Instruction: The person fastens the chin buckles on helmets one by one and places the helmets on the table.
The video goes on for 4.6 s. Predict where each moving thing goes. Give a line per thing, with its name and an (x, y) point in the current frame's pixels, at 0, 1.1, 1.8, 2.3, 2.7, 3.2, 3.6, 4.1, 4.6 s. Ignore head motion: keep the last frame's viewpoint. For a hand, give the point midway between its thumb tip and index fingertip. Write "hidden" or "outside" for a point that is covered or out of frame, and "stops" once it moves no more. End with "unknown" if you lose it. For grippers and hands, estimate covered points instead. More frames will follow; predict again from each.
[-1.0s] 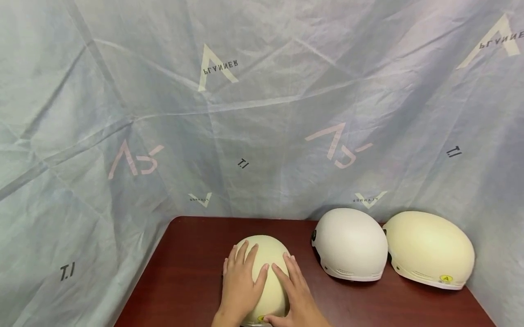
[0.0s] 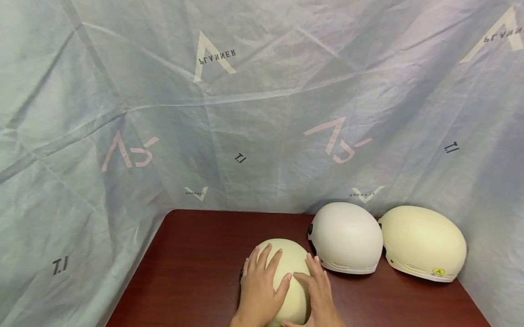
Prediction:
left hand: (289, 260) (287, 262) (281, 260) (272, 264) (271, 266) (278, 263) (282, 259) stops

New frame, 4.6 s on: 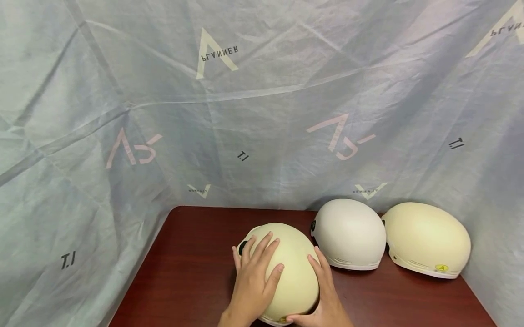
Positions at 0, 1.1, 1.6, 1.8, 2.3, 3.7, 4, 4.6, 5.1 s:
cream helmet with chin strap: (278, 272) (280, 270) (284, 270) (284, 270) (284, 270) (290, 271) (295, 271) (297, 270) (300, 270)
left hand: (285, 252) (292, 257) (303, 264) (307, 266) (306, 264) (301, 267) (308, 273) (306, 271) (305, 267)

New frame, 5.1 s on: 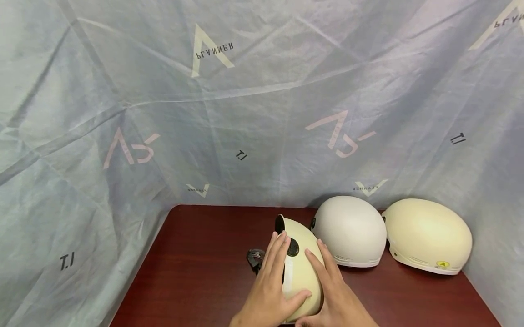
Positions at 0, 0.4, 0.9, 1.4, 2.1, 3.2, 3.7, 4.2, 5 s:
cream helmet with chin strap: (298, 269) (299, 266) (301, 265) (288, 266) (287, 269) (292, 274) (293, 277) (296, 278) (299, 278)
left hand: (303, 266) (300, 264) (302, 270) (306, 278) (311, 278) (265, 249) (259, 251) (260, 254) (271, 260)
right hand: (304, 289) (303, 286) (308, 283) (310, 283) (311, 293) (321, 303) (327, 304) (329, 284) (313, 304)

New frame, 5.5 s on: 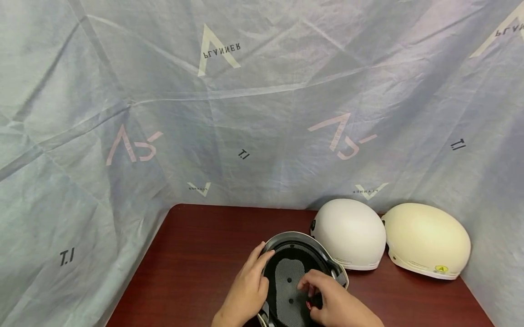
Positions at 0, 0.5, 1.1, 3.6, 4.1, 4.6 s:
left hand: (271, 263) (271, 264) (251, 247) unknown
right hand: (307, 301) (305, 281) (309, 275) stops

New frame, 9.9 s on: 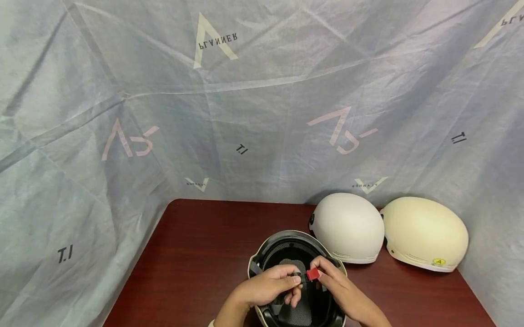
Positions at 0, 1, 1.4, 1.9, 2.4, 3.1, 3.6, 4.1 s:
left hand: (303, 286) (302, 286) (306, 282) (308, 276) (305, 276) stops

